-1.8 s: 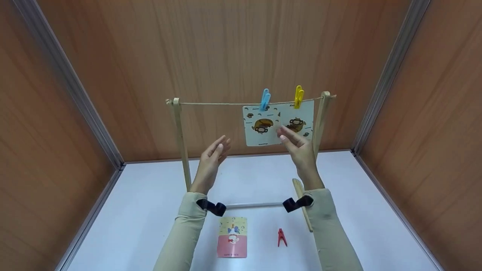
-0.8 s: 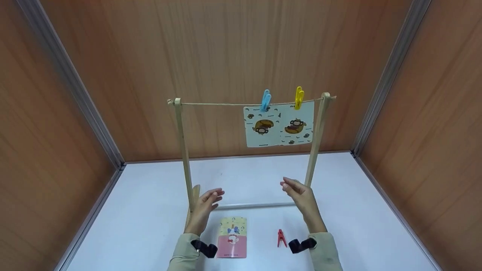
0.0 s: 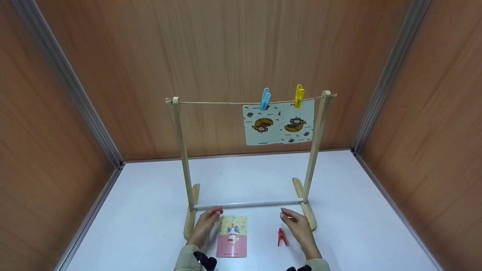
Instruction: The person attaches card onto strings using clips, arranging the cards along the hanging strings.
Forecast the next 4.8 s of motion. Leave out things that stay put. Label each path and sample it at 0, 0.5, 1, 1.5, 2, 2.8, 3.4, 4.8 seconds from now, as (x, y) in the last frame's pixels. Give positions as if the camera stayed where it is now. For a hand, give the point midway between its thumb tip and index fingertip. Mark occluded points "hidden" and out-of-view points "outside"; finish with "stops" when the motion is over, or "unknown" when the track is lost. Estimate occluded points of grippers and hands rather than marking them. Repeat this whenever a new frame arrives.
left hand: (217, 210) (218, 213) (219, 218) (223, 221) (223, 224) stops
right hand: (278, 212) (280, 224) (277, 232) (274, 239) (273, 240) (274, 242) (276, 237) (282, 232)

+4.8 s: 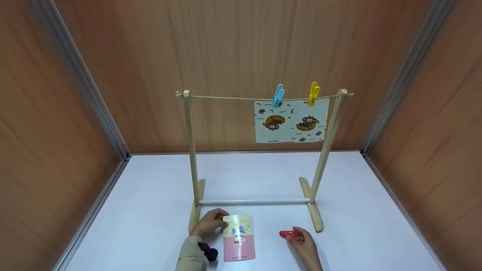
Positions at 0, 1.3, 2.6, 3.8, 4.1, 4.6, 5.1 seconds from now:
pink and yellow cartoon card: (239, 237) (237, 230) (230, 178) (229, 146) (229, 141) (229, 131) (230, 126)
red clothespin: (288, 234) (287, 226) (270, 187) (255, 146) (253, 135) (248, 120) (247, 106)
left hand: (224, 221) (222, 213) (211, 166) (209, 132) (209, 125) (209, 116) (210, 108)
right hand: (287, 232) (286, 220) (267, 184) (255, 142) (252, 131) (249, 115) (248, 100)

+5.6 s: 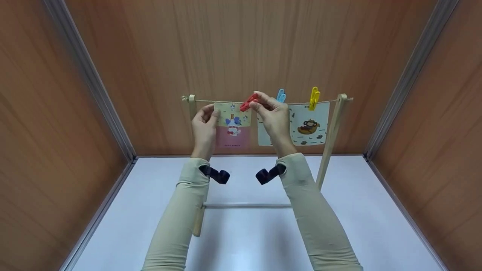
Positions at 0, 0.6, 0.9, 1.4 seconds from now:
right hand: (250, 97) (246, 89) (245, 90) (241, 90)

